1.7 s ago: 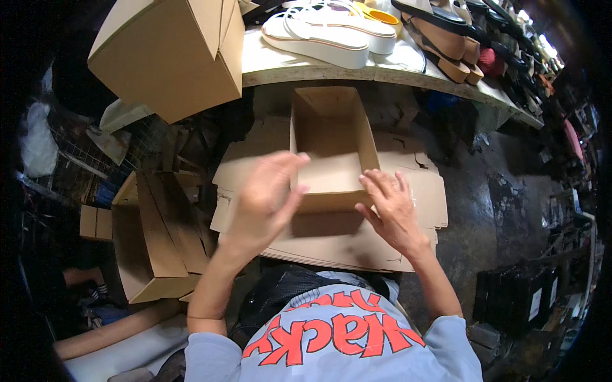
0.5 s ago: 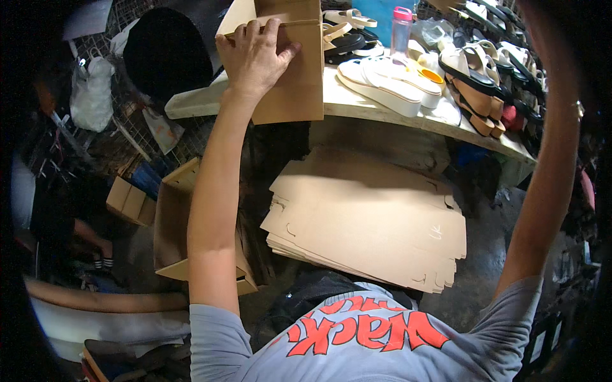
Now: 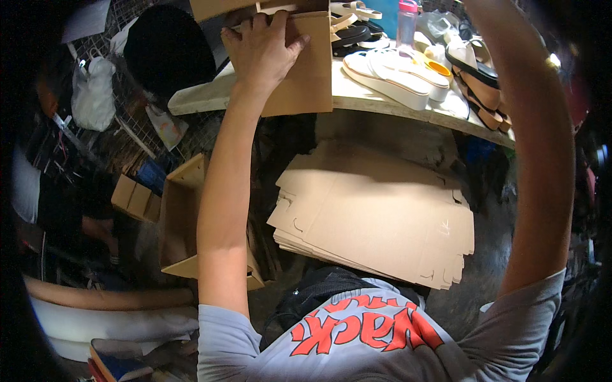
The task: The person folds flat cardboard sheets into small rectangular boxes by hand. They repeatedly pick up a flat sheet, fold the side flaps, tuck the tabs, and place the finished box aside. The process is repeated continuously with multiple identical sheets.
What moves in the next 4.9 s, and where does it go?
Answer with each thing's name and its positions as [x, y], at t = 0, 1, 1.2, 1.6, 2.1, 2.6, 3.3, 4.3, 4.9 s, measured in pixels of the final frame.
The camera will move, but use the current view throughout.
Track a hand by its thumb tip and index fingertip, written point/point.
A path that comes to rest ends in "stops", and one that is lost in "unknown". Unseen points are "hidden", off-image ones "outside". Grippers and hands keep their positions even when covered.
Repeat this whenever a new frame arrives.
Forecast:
open brown cardboard box: [244, 7] [269, 22] stops
cardboard sheet folded into a box: [375, 216] [375, 216] [383, 215] [387, 223] [358, 211] [367, 224] [384, 200] [373, 209] [373, 209]
left hand: [304, 39]/[284, 12] [348, 270]/[351, 238] [348, 268]/[349, 243] [371, 251]/[376, 232] [380, 263]/[392, 221] [376, 269]/[384, 234] [384, 238]/[401, 202] [365, 258]/[369, 249] [369, 261]/[379, 246]
right hand: outside [385, 285]/[392, 255] [386, 280]/[393, 256] [406, 243]/[421, 248] [390, 181]/[399, 172] [412, 207]/[418, 206] [418, 169]/[427, 160] [401, 222]/[401, 201] [402, 220]/[402, 200]

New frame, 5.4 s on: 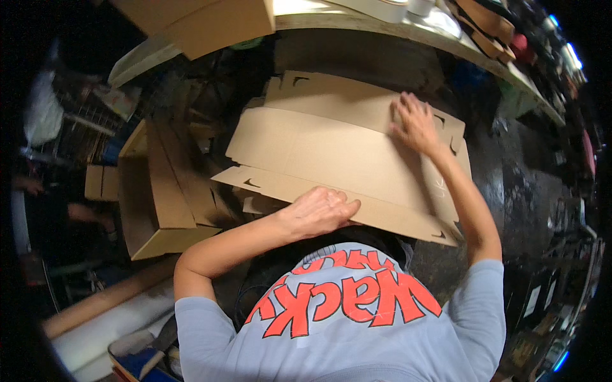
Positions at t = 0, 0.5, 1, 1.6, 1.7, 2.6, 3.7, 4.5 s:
cardboard sheet folded into a box: [339, 158] [356, 148] [378, 109] [368, 118] [368, 117] [365, 113] [367, 117] [368, 127]
left hand: [348, 224]/[350, 204] [365, 160]/[346, 150] [313, 131]/[326, 122] [303, 133]/[303, 125] [320, 141]/[320, 136] [344, 144]/[340, 142] [360, 161]/[359, 144] [347, 186]/[342, 173]
right hand: [391, 127]/[397, 102] [389, 133]/[394, 130] [434, 98]/[436, 104] [424, 145]/[422, 137] [413, 147]/[410, 142] [394, 151]/[396, 150] [398, 202]/[397, 190] [370, 192]/[384, 182]

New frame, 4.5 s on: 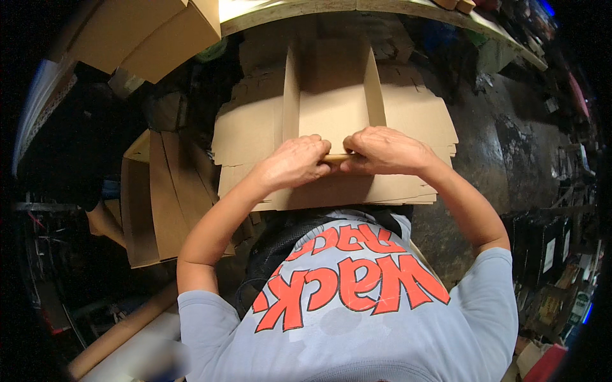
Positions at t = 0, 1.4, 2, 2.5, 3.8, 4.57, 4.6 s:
cardboard sheet folded into a box: [333, 105] [322, 123] [326, 119] [330, 123] [349, 108] [329, 85] [330, 84]
left hand: [324, 168]/[318, 157] [347, 170]/[322, 178] [365, 164]/[362, 143] [340, 177]/[315, 172] [295, 123]/[301, 113] [313, 124]/[311, 118] [314, 125]/[314, 117]
right hand: [348, 169]/[362, 156] [392, 173]/[388, 162] [381, 176]/[383, 160] [381, 175]/[382, 164] [400, 123]/[400, 117] [370, 114]/[368, 110] [367, 116]/[364, 113]

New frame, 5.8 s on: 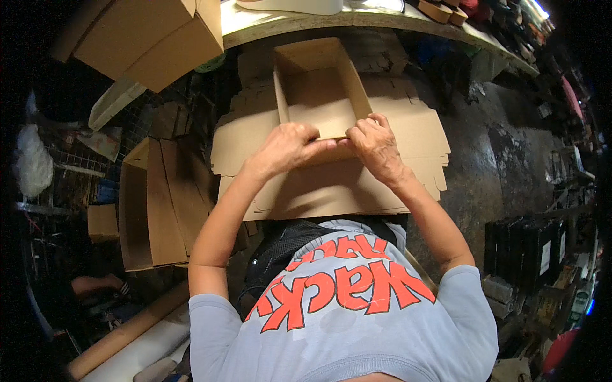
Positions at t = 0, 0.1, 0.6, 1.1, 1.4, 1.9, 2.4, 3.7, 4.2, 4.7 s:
left hand: [325, 149]/[311, 139] [321, 155]/[308, 146] [326, 153]/[310, 140] [318, 152]/[300, 146] [318, 152]/[301, 150] [345, 151]/[345, 148] [363, 147]/[347, 128] [324, 167]/[306, 168] [203, 47]/[197, 33] [346, 179]/[341, 144]
right hand: [344, 144]/[352, 135] [342, 148]/[351, 141] [336, 160]/[349, 147] [333, 161]/[345, 147] [335, 160]/[344, 147] [374, 153]/[374, 142] [376, 150]/[376, 134] [365, 155]/[367, 151] unknown

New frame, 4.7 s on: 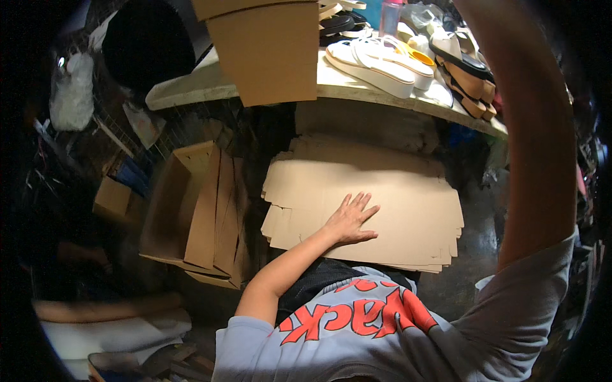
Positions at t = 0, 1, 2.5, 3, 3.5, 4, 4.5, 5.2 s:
open brown cardboard box: [244, 6] [244, 6] [541, 247] [498, 264] [444, 257] hidden hidden hidden
cardboard sheet folded into a box: hidden outside [573, 254] [514, 251] [453, 270] [472, 256] stops
nested brown cardboard boxes: [268, 55] [268, 55] [513, 260] [469, 281] [426, 271] [433, 290] hidden hidden
stack of flat cardboard sheets: [363, 205] [363, 205] [363, 205] [363, 205] [363, 205] [379, 207] [367, 211] [355, 227]
left hand: [375, 236]/[377, 206] [373, 230]/[371, 202] [479, 234]/[487, 249] [453, 269]/[436, 285] [373, 271]/[390, 237] [342, 260]/[373, 227] [359, 258]/[378, 239] [375, 188]/[366, 165]

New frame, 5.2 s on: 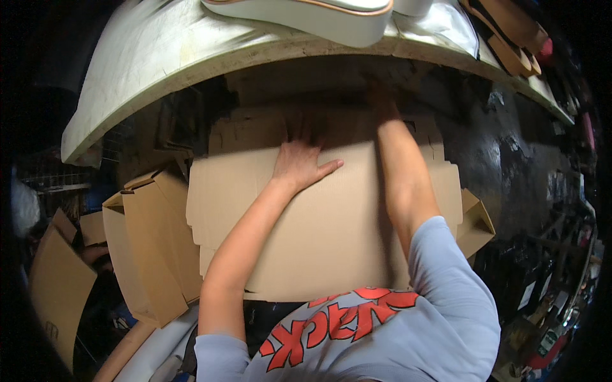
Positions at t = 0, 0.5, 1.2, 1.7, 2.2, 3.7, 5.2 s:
second stack of flat cardboard sheets: [320, 84] [312, 90] [307, 90] [309, 88] [336, 197] [329, 207] [329, 197]
left hand: [341, 164]/[327, 126] [341, 165]/[324, 131] [341, 167]/[323, 128] [337, 161]/[326, 126] [338, 297]/[354, 285] [198, 167]/[199, 164] [345, 112]/[324, 81]
right hand: [357, 80]/[356, 69] [349, 72]/[352, 64] [354, 57]/[354, 54] [379, 58]/[376, 52] [392, 245]/[378, 232] [452, 159]/[467, 145] [350, 82]/[355, 71]

